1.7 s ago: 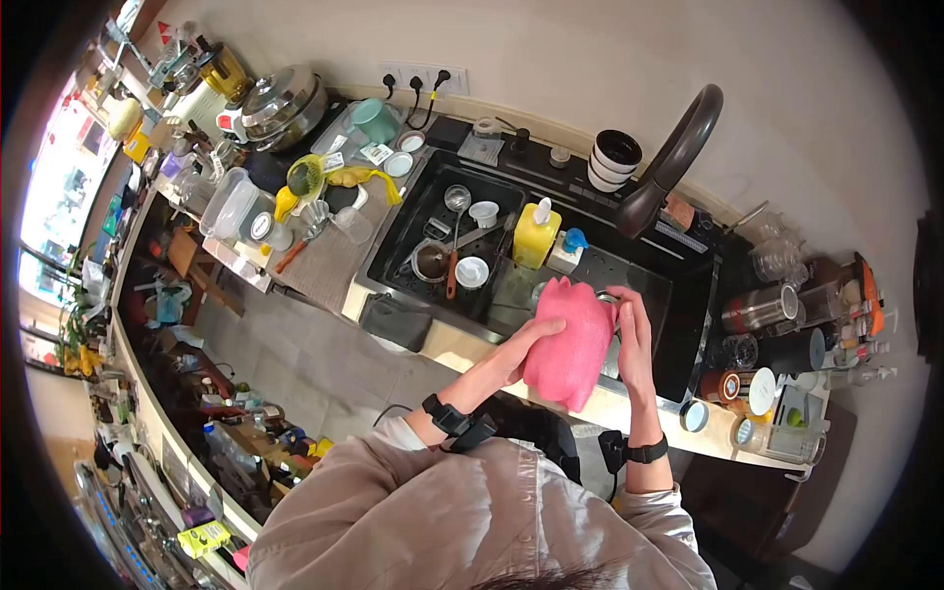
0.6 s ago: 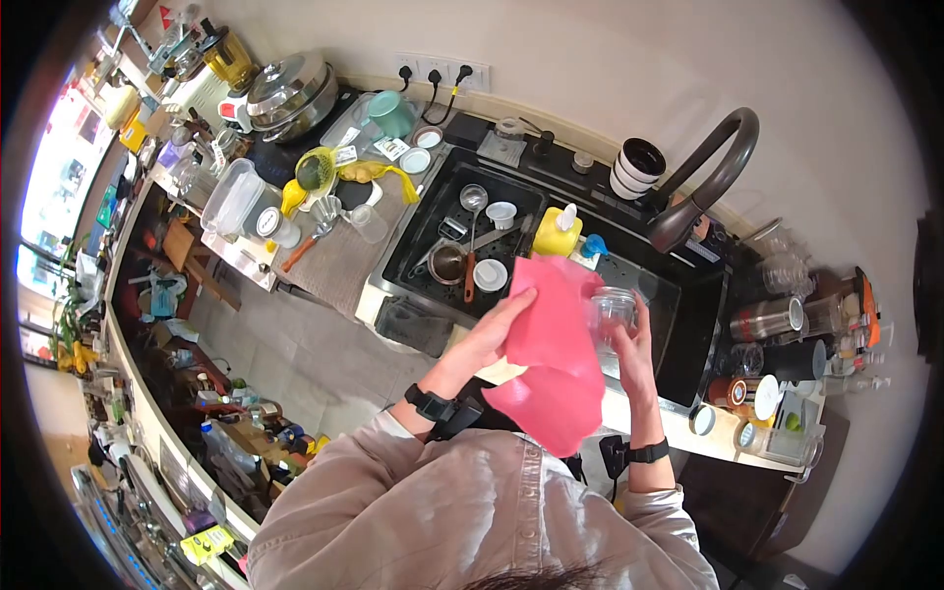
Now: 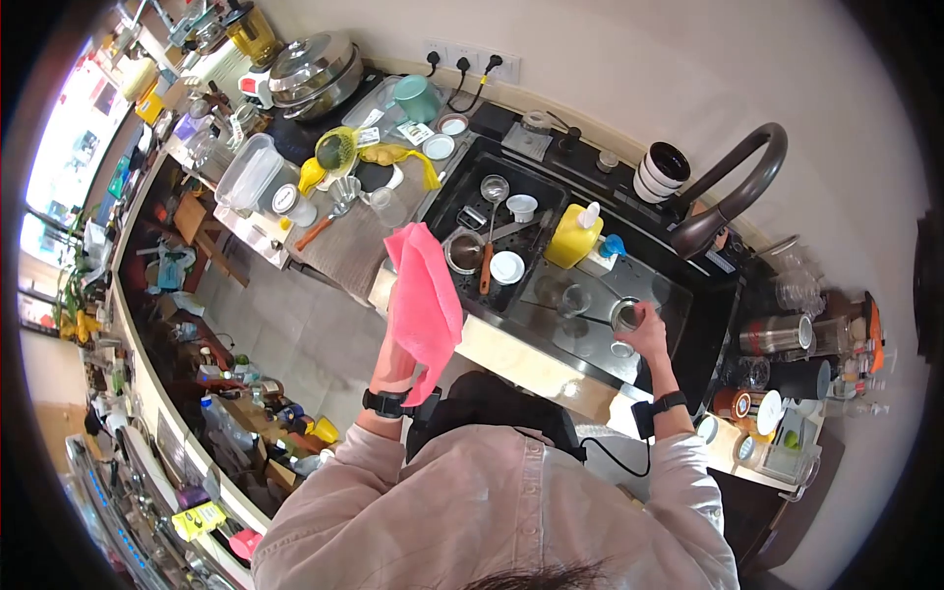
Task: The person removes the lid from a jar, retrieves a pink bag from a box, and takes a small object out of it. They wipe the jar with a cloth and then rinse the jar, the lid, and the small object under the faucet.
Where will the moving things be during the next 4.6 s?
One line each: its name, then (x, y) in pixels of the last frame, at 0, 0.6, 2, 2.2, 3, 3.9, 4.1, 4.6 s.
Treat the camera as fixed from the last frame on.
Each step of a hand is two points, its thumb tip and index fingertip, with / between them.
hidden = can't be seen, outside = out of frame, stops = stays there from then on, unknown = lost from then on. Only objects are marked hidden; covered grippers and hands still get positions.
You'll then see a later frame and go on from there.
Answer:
pink foam wrapping bag: (423, 301) (425, 305) (648, 427) (638, 492) (563, 559) (415, 570) (412, 572) (423, 575)
clear glass jar: (622, 319) (585, 331) hidden (629, 396) hidden hidden hidden hidden
metal jar lid with white lining: (630, 313) hidden hidden (636, 393) hidden hidden hidden hidden
left hand: (404, 290)/(423, 279) (381, 276)/(399, 269) (614, 374)/(617, 368) (633, 459)/(635, 456) (573, 558)/(593, 542) (475, 491)/(463, 488) (463, 492)/(449, 488) (487, 505)/(477, 506)
right hand: (616, 336)/(639, 309) (587, 338)/(600, 305) (672, 496)/(694, 480) (633, 540)/(659, 534) (544, 571)/(550, 567) (408, 557)/(406, 557) (411, 551)/(407, 546) (428, 570)/(420, 563)

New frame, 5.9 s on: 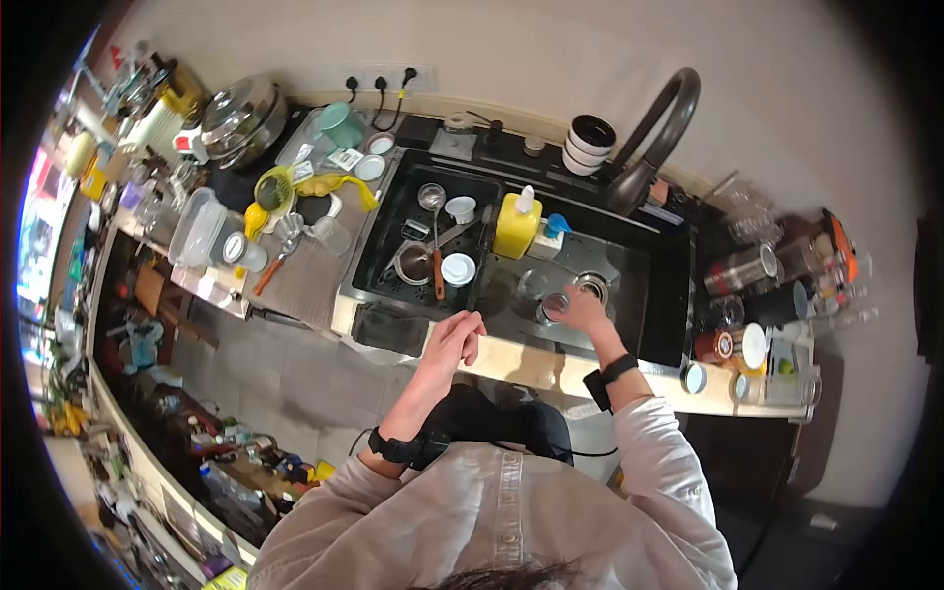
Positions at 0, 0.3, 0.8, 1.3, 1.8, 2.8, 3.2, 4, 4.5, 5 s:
clear glass jar: (553, 310) (553, 313) (562, 300) (599, 298) (618, 343) (642, 325) (630, 311) (617, 285) (614, 282) (608, 278)
metal jar lid with white lining: (556, 304) (555, 310) (568, 292) (605, 288) (648, 343) (689, 344) (693, 359) (722, 379) stops
left hand: (477, 315)/(480, 336) (482, 299)/(490, 319) (527, 296)/(517, 299) (603, 332)/(592, 289) (596, 373)/(607, 348) (625, 360)/(651, 308) (625, 343)/(639, 292) (620, 316)/(622, 267) (608, 317)/(618, 259) (607, 314)/(610, 256)
right hand: (553, 318)/(567, 289) (540, 316)/(556, 277) (554, 299)/(574, 293) (592, 290)/(608, 285) (629, 372)/(636, 320) (679, 376)/(706, 332) (680, 373)/(708, 340) (729, 391)/(732, 395) (609, 324)/(630, 282) (602, 315)/(614, 304)

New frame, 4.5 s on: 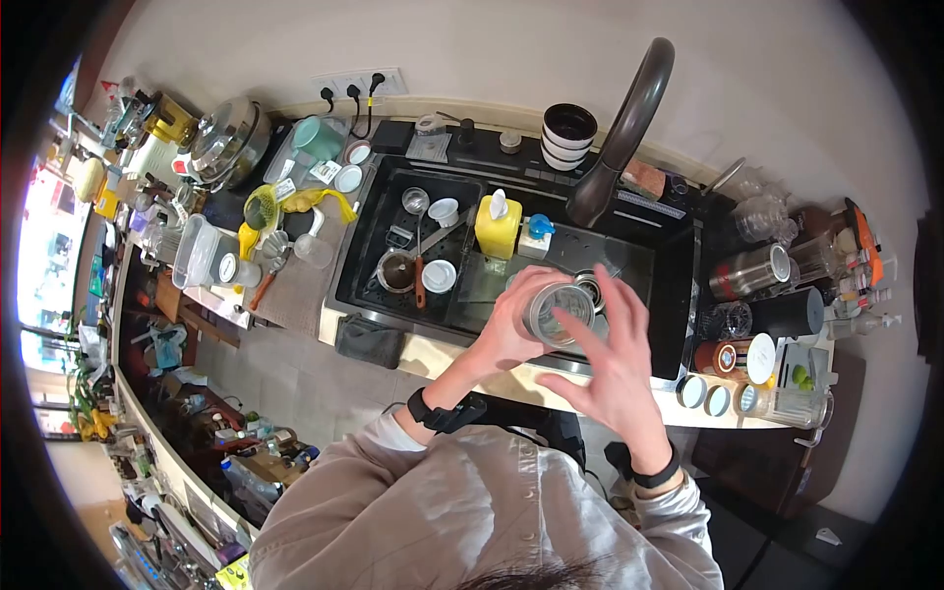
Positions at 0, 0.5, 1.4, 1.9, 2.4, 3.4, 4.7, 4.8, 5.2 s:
clear glass jar: (558, 314) (548, 312) (580, 306) (570, 314) (559, 317) (548, 316) (572, 305) (575, 307) (568, 345)
left hand: (562, 346)/(571, 283) (560, 342)/(560, 281) (575, 329)/(574, 278) (552, 308)/(560, 285) (551, 315)/(552, 288) (550, 302)/(540, 289) (537, 312)/(539, 268) (520, 296)/(542, 268) (521, 297)/(568, 279)
right hand: (546, 364)/(573, 317) (546, 349)/(563, 335) (614, 297)/(567, 291) (591, 305)/(559, 314) (593, 302)/(553, 308) (582, 308)/(541, 310) (595, 319)/(581, 326) (572, 336)/(590, 333) (553, 375)/(588, 359)

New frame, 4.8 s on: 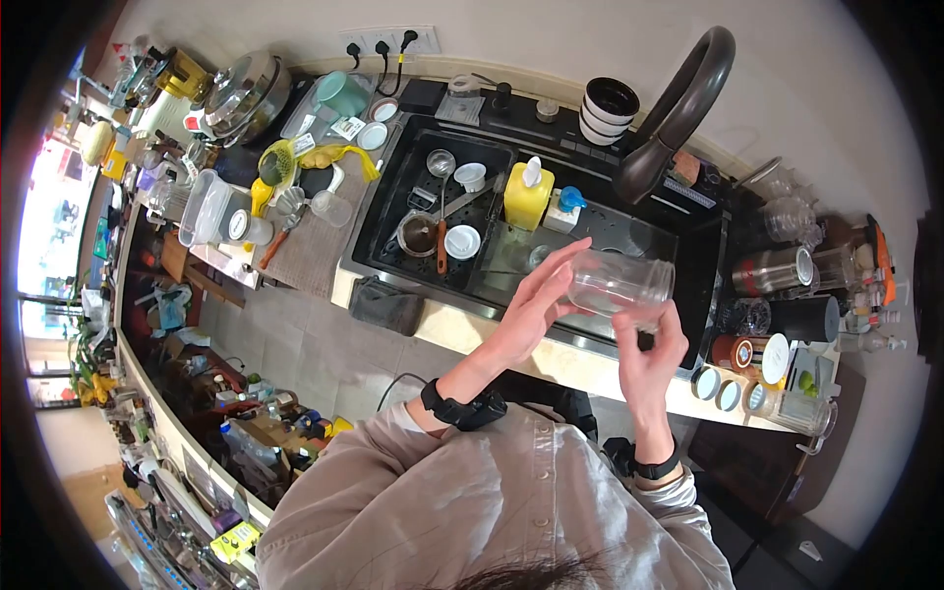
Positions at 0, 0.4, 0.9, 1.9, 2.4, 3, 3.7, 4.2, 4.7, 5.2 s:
clear glass jar: (619, 285) (615, 324) (622, 331) (646, 357) (595, 267) (571, 240) (591, 226) (592, 231) (576, 245) (588, 240)
left hand: (567, 268)/(586, 241) (572, 269)/(615, 255) (568, 270)/(614, 258) (552, 283)/(614, 256) (591, 278)/(590, 254) (580, 268)/(570, 233) (598, 248)/(577, 213) (592, 243)/(583, 212) (569, 220)/(584, 233) (602, 255)/(591, 228)
right hand: (614, 315)/(630, 314) (596, 355)/(638, 341) (599, 366)/(645, 334) (602, 388)/(697, 329) (597, 272)/(606, 256) (625, 169)/(625, 151) (608, 198)/(607, 186) (586, 197)/(586, 219) (587, 215)/(589, 235) (592, 205)/(591, 227)

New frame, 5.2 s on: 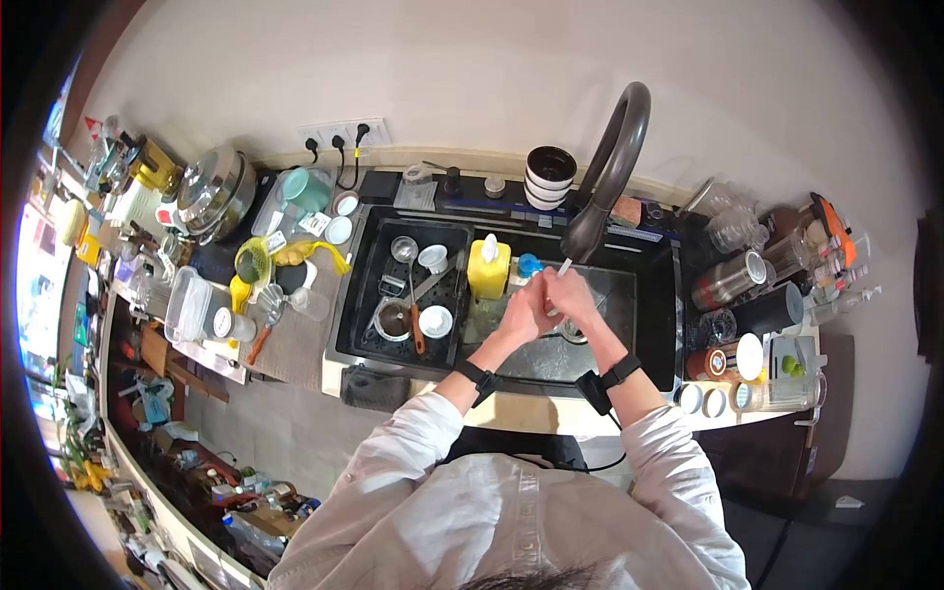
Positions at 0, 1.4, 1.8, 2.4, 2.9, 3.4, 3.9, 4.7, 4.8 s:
clear glass jar: (549, 299) (557, 304) (561, 299) (556, 318) (544, 284) (539, 308) (566, 302) (529, 309) (537, 300)
left hand: (564, 310)/(550, 289) (573, 284)/(572, 293) (574, 277)/(574, 283) (574, 279)/(566, 287) (528, 260)/(550, 274) (520, 292)/(541, 294) (557, 285)/(552, 295) (517, 286)/(535, 291) (517, 285)/(530, 291)
right hand: (547, 267)/(550, 287) (544, 316)/(562, 297) (551, 308)/(569, 294) (569, 297)/(552, 308) (547, 275)/(554, 265) (539, 264)/(547, 281) (576, 278)/(565, 295) (537, 288)/(533, 302) (545, 280)/(540, 297)

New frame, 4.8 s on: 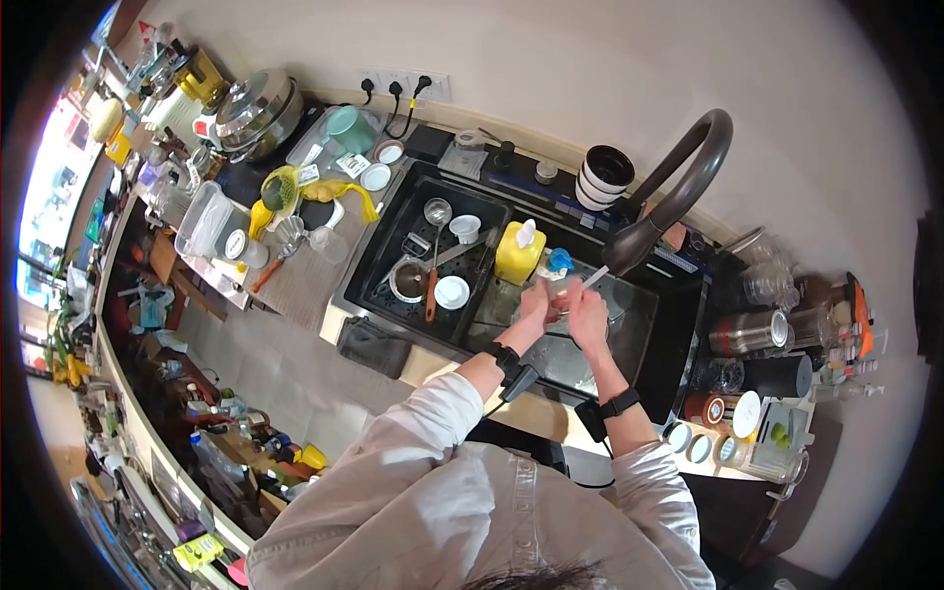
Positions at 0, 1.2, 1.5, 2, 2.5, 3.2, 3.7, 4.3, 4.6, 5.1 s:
clear glass jar: (561, 298) (564, 309) (558, 305) (563, 301) (558, 303) (558, 272) (581, 305) (584, 319) (586, 322) (596, 320)
left hand: (544, 278)/(554, 287) (540, 282)/(551, 290) (534, 281)/(542, 288) (543, 284)/(558, 289) (537, 283)/(549, 286) (579, 281)/(551, 254) (586, 281)/(581, 286) (595, 300)/(585, 300) (598, 307)/(591, 307) (612, 315)/(588, 304)
right hand: (575, 281)/(565, 296) (586, 286)/(562, 301) (572, 288)/(558, 299) (617, 270)/(625, 265) (591, 224)/(602, 214) (655, 258)/(669, 240) (589, 345)/(591, 340) (590, 354)/(589, 328) (598, 335)/(590, 327) (583, 347)/(585, 319)

